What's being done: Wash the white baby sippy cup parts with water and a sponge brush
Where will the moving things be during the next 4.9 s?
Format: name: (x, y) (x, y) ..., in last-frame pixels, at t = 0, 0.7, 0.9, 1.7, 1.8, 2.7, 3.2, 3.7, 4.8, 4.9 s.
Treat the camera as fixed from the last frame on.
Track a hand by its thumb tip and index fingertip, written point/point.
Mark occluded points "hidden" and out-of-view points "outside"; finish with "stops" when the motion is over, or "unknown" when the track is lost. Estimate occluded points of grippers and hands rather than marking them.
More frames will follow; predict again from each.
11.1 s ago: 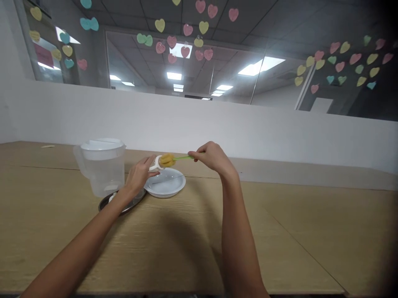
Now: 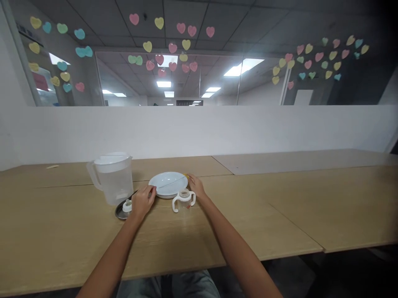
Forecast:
right hand: (189, 178)/(185, 175) (185, 181)/(182, 176) (186, 180)/(184, 176) (197, 176)/(194, 175) (199, 177)/(198, 177) (190, 180)/(187, 179) stops

